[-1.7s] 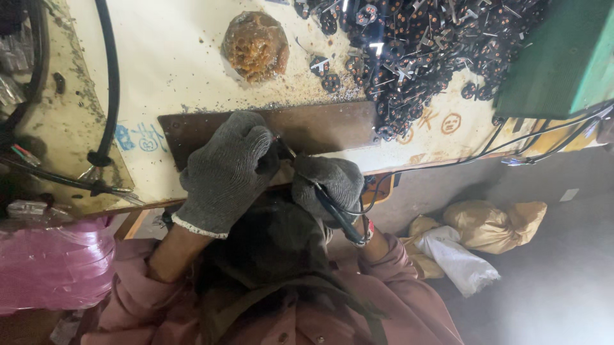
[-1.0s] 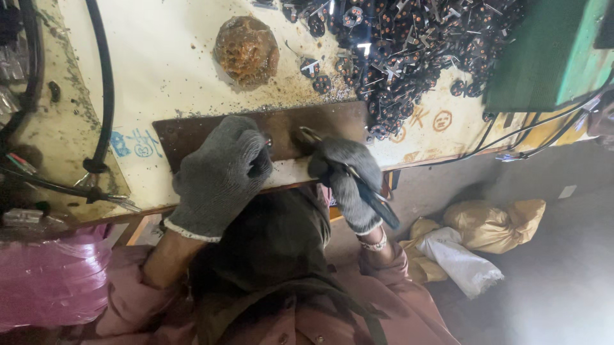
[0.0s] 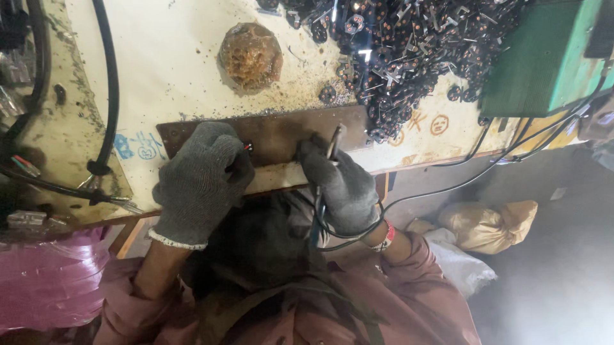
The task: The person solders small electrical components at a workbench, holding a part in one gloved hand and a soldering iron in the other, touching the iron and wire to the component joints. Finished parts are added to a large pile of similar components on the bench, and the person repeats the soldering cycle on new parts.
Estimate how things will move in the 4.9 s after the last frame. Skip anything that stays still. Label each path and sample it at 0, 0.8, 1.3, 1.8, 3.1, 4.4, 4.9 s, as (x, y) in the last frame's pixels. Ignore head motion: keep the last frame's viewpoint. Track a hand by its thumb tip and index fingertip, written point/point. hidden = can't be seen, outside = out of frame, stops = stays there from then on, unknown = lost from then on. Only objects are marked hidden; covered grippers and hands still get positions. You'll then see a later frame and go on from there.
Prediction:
blue-handled soldering iron: (323, 187) (327, 185) (349, 176) (348, 170) (315, 188) (323, 205) (349, 189)
black cable with colored wires: (244, 148) (273, 155) (248, 189) hidden hidden hidden hidden
black cable with colored wires: (113, 91) (113, 91) (113, 91) (113, 91) (256, 177) (263, 186) (284, 177)
small round black connector: (248, 146) (277, 152) (282, 172) hidden hidden hidden hidden
left hand: (242, 157)/(235, 158) (273, 170)/(266, 160) (234, 201)/(234, 173) (255, 168)/(242, 125) (250, 184)/(249, 176) (261, 194)/(259, 185) (285, 182)/(279, 172)
right hand: (308, 176)/(300, 156) (308, 181)/(309, 168) (323, 153)/(327, 141) (329, 149)/(334, 137) (297, 170)/(298, 159) (277, 200)/(283, 182) (299, 167)/(314, 155)

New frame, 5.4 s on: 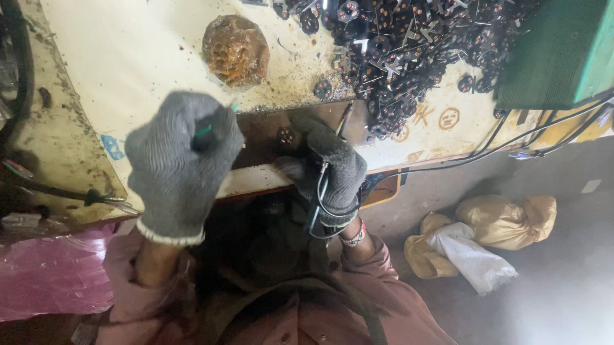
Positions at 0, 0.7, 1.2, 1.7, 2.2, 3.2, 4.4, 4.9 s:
blue-handled soldering iron: (323, 174) (323, 197) (316, 203) (322, 198) (320, 201) (318, 198) (301, 169) (321, 201)
black cable with colored wires: (200, 136) (246, 153) (251, 142) (254, 149) hidden hidden hidden hidden
small round black connector with metal tab: (285, 136) (285, 136) (260, 140) (263, 148) (266, 150) (261, 141) hidden (264, 153)
left hand: (235, 106)/(221, 108) (254, 152)/(250, 143) (261, 151)/(253, 142) (269, 153)/(257, 147) (266, 155)/(258, 145) (268, 151)/(258, 143) (271, 163)/(255, 156) (269, 159)/(255, 158)
right hand: (286, 156)/(305, 132) (299, 177)/(304, 172) (290, 182)/(292, 175) (293, 179)/(297, 168) (291, 181)/(295, 169) (294, 175)/(296, 161) (294, 147)/(289, 142) (300, 181)/(298, 169)

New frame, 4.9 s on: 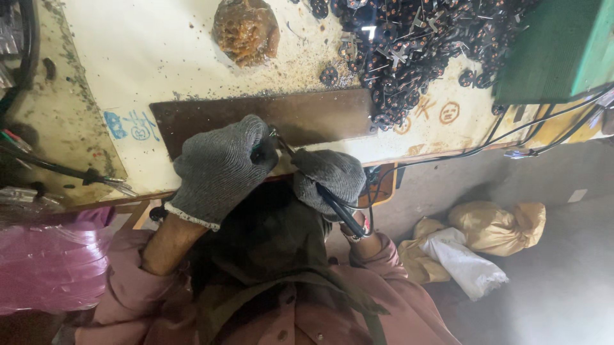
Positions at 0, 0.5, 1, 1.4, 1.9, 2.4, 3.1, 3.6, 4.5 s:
blue-handled soldering iron: (323, 192) (321, 193) (358, 181) (352, 183) (332, 168) (323, 182) (327, 181) (322, 178) (328, 174)
black cable with colored wires: hidden hidden (256, 149) (254, 159) (256, 154) (265, 148) (255, 162) (261, 154) (252, 148)
small round black connector with metal tab: (272, 131) (272, 132) (272, 131) (269, 139) (270, 139) (269, 136) (268, 128) (266, 138) (250, 123)
left hand: (273, 146)/(259, 144) (272, 144)/(258, 143) (271, 144)/(263, 140) (265, 148)/(254, 155) (271, 152)/(256, 151) (269, 148)/(256, 147) (266, 170)/(254, 140) (261, 175)/(261, 160) (258, 162)/(253, 155)
right hand: (302, 171)/(301, 159) (294, 176)/(295, 161) (334, 171)/(327, 167) (317, 169)/(327, 152) (301, 149)/(306, 132) (280, 158)/(286, 145) (281, 168)/(297, 154) (286, 167)/(297, 151) (285, 167)/(299, 149)

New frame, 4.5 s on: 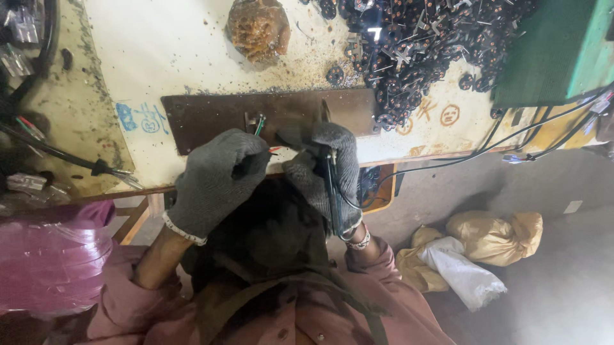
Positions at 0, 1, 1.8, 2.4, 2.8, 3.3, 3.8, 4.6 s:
blue-handled soldering iron: (332, 172) (356, 179) (316, 168) (321, 164) (318, 164) (322, 165) (319, 195) (327, 192)
black cable with colored wires: (259, 144) (246, 115) (278, 157) (273, 137) stops
small round black connector with metal tab: (258, 120) (235, 85) (275, 136) (278, 128) (281, 130) (280, 129) (279, 130) (280, 136)
left hand: (264, 158)/(260, 151) (262, 127)/(255, 122) (268, 167)/(266, 156) (267, 142)/(265, 128) (268, 144)/(269, 130) (271, 143)/(268, 131) (272, 148)/(267, 135) (272, 144)/(272, 131)
right hand: (290, 166)/(304, 146) (309, 149)/(327, 137) (287, 159)/(294, 135) (287, 145)/(298, 131) (279, 153)/(295, 129) (291, 152)/(304, 132) (301, 180)/(301, 166) (302, 177)/(301, 163)

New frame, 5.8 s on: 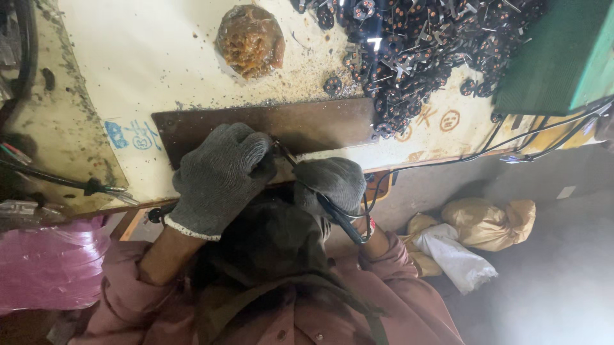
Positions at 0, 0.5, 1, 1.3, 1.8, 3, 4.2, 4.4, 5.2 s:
blue-handled soldering iron: (323, 199) (358, 206) (360, 133) (344, 163) (336, 175) (351, 170) (327, 196) (333, 192) (333, 206)
black cable with colored wires: hidden (260, 148) (239, 142) (239, 141) (262, 146) hidden hidden hidden hidden
black cable with colored wires: (55, 179) (55, 179) (55, 179) (55, 179) (55, 179) hidden (265, 173) (258, 170) (274, 179)
small round black connector with metal tab: (274, 142) (264, 146) (245, 139) (244, 139) (267, 143) hidden hidden hidden hidden
left hand: (268, 158)/(265, 146) (257, 160)/(254, 146) (235, 147)/(234, 146) (236, 146)/(235, 144) (252, 149)/(253, 147) (157, 155)/(130, 143) (259, 194)/(254, 183) (253, 185)/(252, 170) (267, 200)/(264, 180)
right hand: (302, 180)/(299, 171) (334, 188)/(331, 176) (338, 89)/(357, 77) (314, 142)/(325, 126) (308, 161)/(308, 149) (330, 143)/(331, 130) (305, 167)/(307, 159) (318, 166)/(313, 156) (276, 193)/(286, 179)

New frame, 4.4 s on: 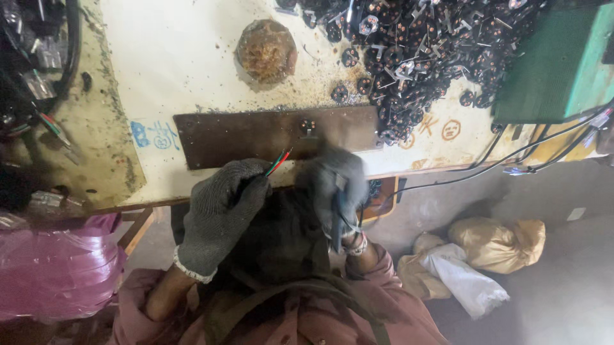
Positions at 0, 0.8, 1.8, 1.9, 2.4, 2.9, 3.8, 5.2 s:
blue-handled soldering iron: (339, 196) (339, 209) (342, 209) (338, 212) (336, 196) (348, 188) (326, 178) (334, 200)
black cable with colored wires: (267, 175) (283, 184) (283, 180) (280, 180) (280, 186) (279, 172) (268, 145) (275, 139)
small round black connector with metal tab: (307, 126) (307, 126) (307, 126) (307, 126) (307, 126) (307, 126) (307, 126) (288, 131)
left hand: (263, 187)/(262, 173) (275, 202)/(273, 182) (273, 201)/(278, 182) (274, 201)/(277, 179) (275, 197)/(275, 183) (281, 172)/(271, 162) (268, 156)/(264, 147) (284, 149)/(277, 143)
right hand: (324, 171)/(320, 161) (284, 196)/(294, 182) (291, 190)/(304, 179) (289, 187)/(310, 172) (290, 190)/(303, 172) (310, 161)/(334, 151) (292, 169)/(304, 155) (311, 181)/(315, 178)

